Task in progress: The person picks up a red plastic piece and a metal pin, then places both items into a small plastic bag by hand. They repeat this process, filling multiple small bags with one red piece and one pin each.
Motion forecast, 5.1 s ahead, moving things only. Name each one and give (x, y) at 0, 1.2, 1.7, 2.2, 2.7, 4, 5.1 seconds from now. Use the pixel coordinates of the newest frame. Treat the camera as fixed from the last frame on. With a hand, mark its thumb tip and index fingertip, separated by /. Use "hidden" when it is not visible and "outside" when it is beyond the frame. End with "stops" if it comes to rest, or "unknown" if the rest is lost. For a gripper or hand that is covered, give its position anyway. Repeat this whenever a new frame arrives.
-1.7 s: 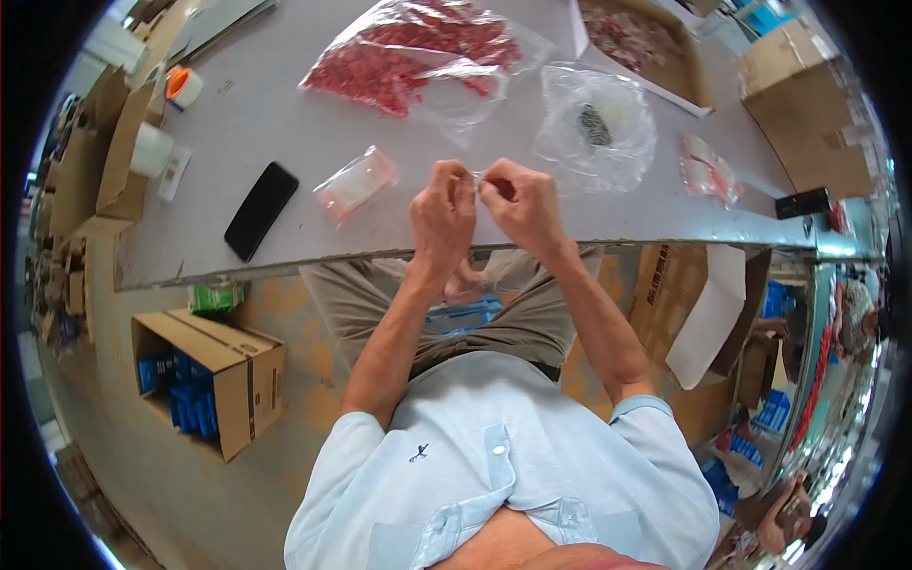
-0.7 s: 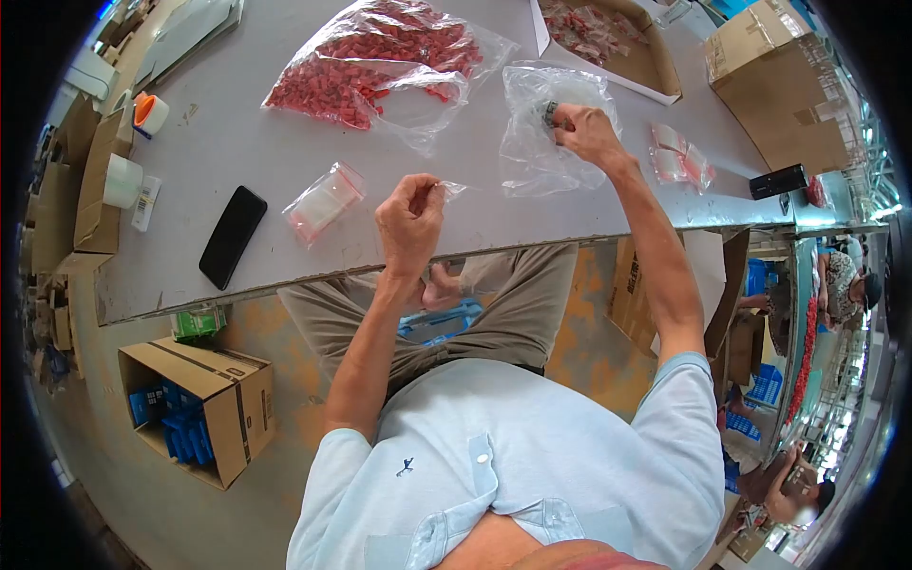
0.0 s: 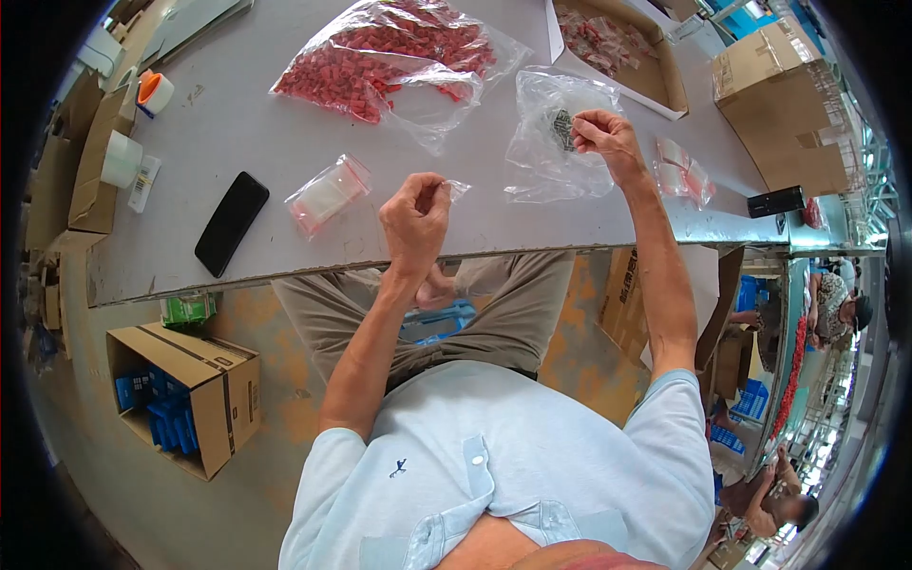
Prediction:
small clear zip bag: (455, 190) (455, 190) (456, 188) (454, 187) (457, 190) (425, 184) (420, 179)
left hand: (443, 187)/(441, 183) (441, 184)/(441, 183) (441, 186)/(442, 184) (437, 184)/(436, 181) (447, 194)/(446, 185) (416, 184)/(415, 179) (410, 180)/(409, 175)
right hand: (577, 122)/(571, 123) (476, 180)/(477, 174) (560, 135)/(558, 124) (557, 129)/(555, 119) (459, 192)/(462, 180) (430, 188)/(430, 170) (418, 122)/(417, 114)

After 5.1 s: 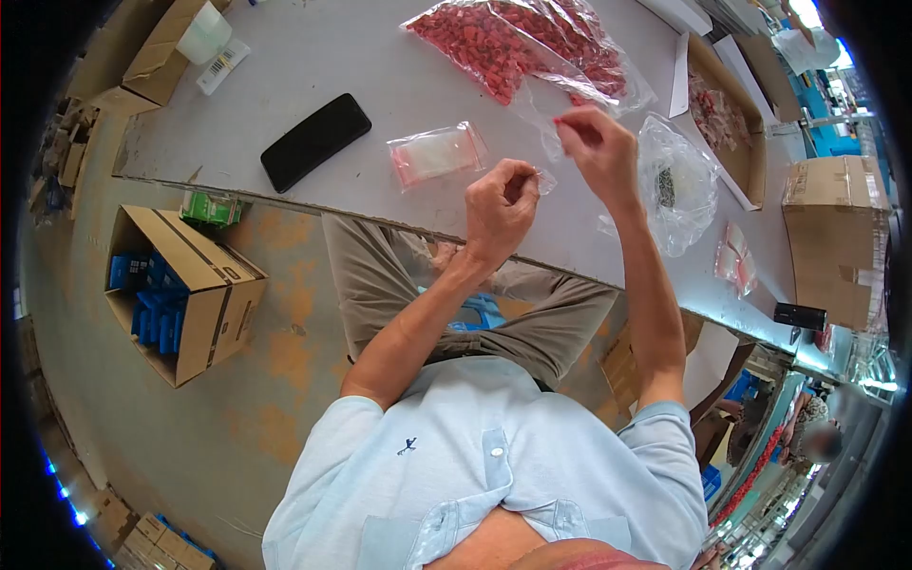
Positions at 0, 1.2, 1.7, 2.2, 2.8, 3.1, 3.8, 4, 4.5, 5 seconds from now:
small clear zip bag: (543, 181) (560, 205) (570, 218) (574, 219) (571, 226) (577, 226) (568, 228) (565, 234) (748, 154) hidden
left hand: (533, 178)/(533, 173) (546, 180)/(547, 185) (567, 204)/(567, 200) (568, 210)/(570, 205) (573, 214)/(571, 208) (574, 219)/(572, 213) (559, 214)/(561, 207) (559, 219)/(563, 212) (547, 204)/(547, 197) (445, 178)/(444, 168)
right hand: (562, 127)/(562, 119) (575, 206)/(573, 202) (588, 207)/(580, 204) (590, 200)/(584, 201) (583, 220)/(580, 216) (584, 218)/(582, 216) (586, 222)/(586, 217) (584, 226)/(585, 221) (757, 168)/(754, 159) (549, 182)/(543, 177)

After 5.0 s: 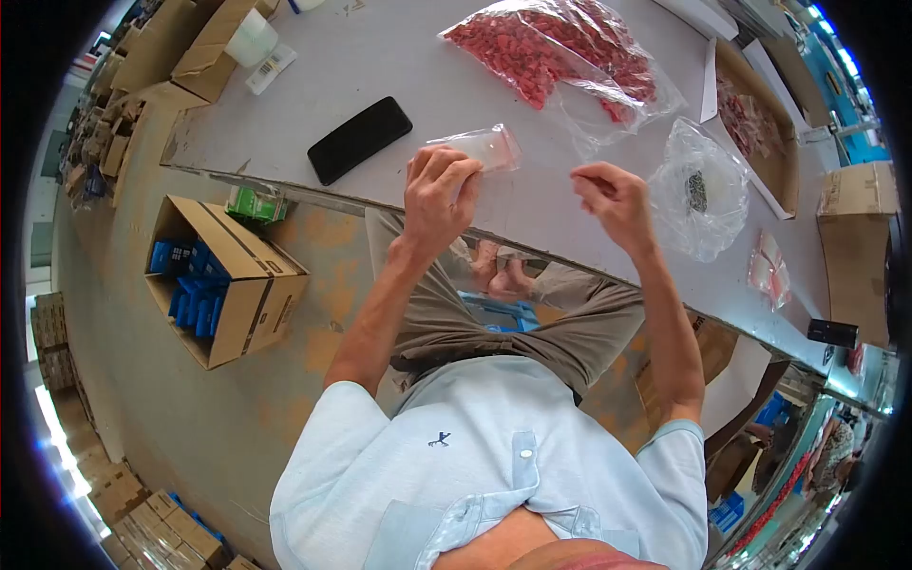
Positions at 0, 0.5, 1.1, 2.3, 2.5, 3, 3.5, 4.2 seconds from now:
small clear zip bag: hidden (501, 141) (563, 110) (590, 198) (595, 196) (605, 189) (605, 195) (605, 200)
left hand: (479, 175)/(477, 165) (485, 180)/(487, 164) (494, 158)/(492, 136) (590, 202)/(581, 201) (589, 207)/(585, 203) (589, 203)/(588, 200) (596, 210)/(595, 203) (591, 202)/(586, 199)
right hand: (579, 181)/(572, 176) (522, 137)/(522, 136) (575, 127)/(576, 110) (593, 195)/(589, 197) (598, 198)/(594, 199) (606, 202)/(601, 202) (609, 205)/(605, 207) (612, 213)/(613, 212)

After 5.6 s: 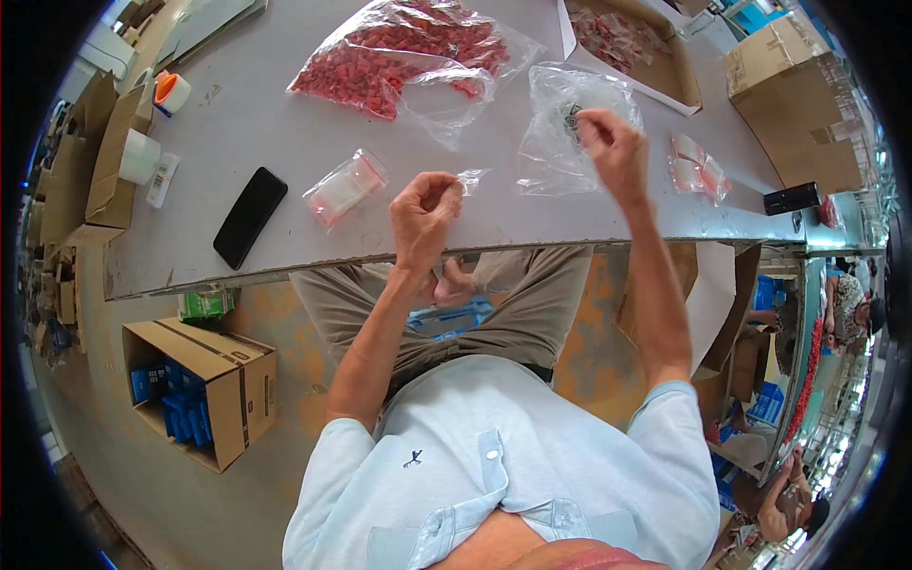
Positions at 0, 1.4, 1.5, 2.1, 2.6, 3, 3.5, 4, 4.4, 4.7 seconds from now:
left hand: (458, 187)/(458, 182) (461, 181)/(460, 177) (461, 182)/(459, 177) (461, 171)/(461, 170) (469, 169)/(471, 170) (472, 176)/(474, 174) (474, 175)/(476, 174) (469, 176)/(471, 175) (451, 173)/(455, 171) (445, 176)/(446, 173)
right hand: (585, 120)/(580, 114) (583, 112)/(579, 109) (583, 112)/(579, 109) (553, 128)/(548, 118) (484, 168)/(479, 159) (487, 174)/(480, 165) (492, 180)/(481, 165) (510, 161)/(502, 150) (509, 158)/(504, 150) (490, 135)/(488, 129)

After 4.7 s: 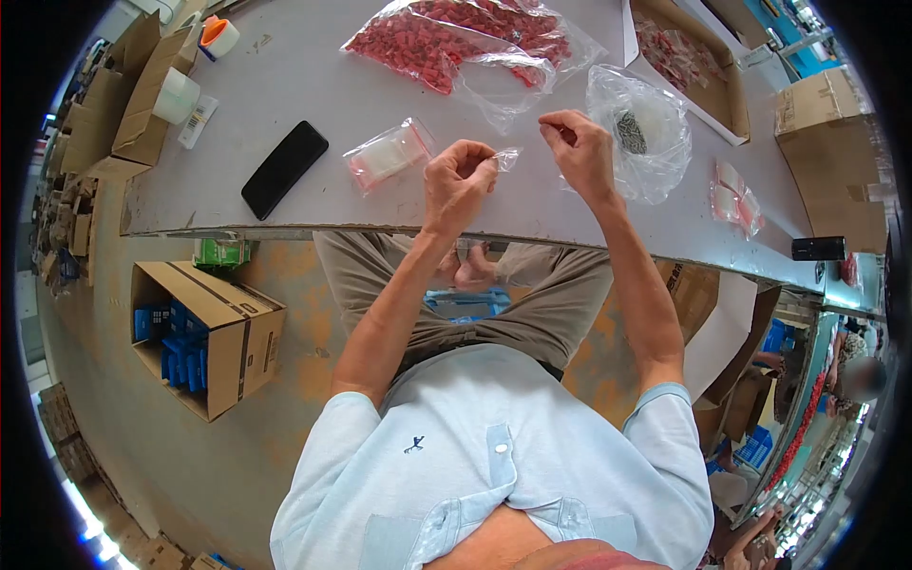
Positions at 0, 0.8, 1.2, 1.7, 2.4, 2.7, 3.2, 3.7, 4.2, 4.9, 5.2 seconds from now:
small clear zip bag: (506, 158) (499, 151) (505, 158) (498, 146) (505, 153) (509, 153) (491, 143) stops
small red plastic piece: hidden hidden hidden hidden hidden hidden (482, 94) (489, 105) (493, 145) hidden hidden
small red plastic piece: hidden hidden hidden hidden hidden hidden hidden (487, 84) (487, 84) (491, 87) (490, 144)
left hand: (494, 159)/(495, 156) (483, 157)/(482, 151) (495, 164)/(493, 156) (466, 143)/(467, 145) (488, 153)/(490, 150) (487, 153)/(491, 149) (473, 143)/(474, 142) stops
right hand: (545, 126)/(544, 121) (537, 148)/(539, 143) (510, 151)/(511, 143) (541, 135)/(535, 131) (465, 90)/(464, 75) (450, 91)/(448, 77) (484, 99)/(492, 92) (498, 107)/(501, 100) (494, 144)/(497, 135) (493, 82)/(499, 76) (499, 142)/(500, 125)

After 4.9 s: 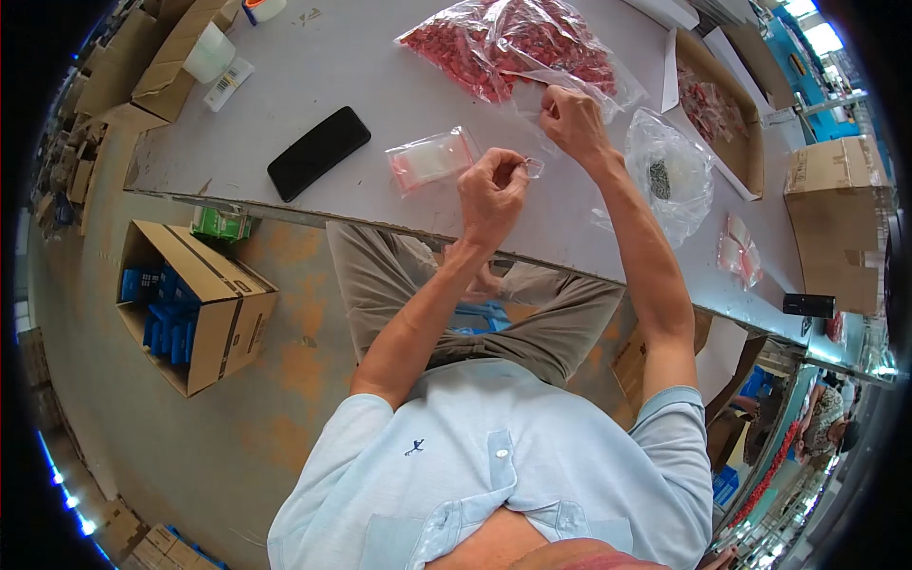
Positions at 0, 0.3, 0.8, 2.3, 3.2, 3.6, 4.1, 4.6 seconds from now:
small clear zip bag: (533, 168) (535, 169) (535, 175) (554, 213) (560, 215) (566, 229) (729, 115) hidden
small red plastic piece: hidden hidden hidden (552, 221) (563, 227) (571, 240) hidden hidden
small red plastic piece: (543, 113) (543, 172) (537, 173) (557, 218) (562, 221) (570, 234) hidden hidden
left hand: (522, 166)/(522, 164) (525, 168)/(524, 163) (526, 169)/(527, 168) (561, 203)/(561, 197) (557, 203)/(556, 196) (565, 215)/(568, 209) (531, 208)/(532, 204) (444, 188)/(445, 173)
right hand: (545, 108)/(551, 103) (551, 172)/(552, 155) (559, 174)/(559, 162) (571, 205)/(569, 202) (574, 214)/(573, 210) (581, 225)/(579, 225) (738, 150)/(732, 143) (507, 163)/(502, 158)

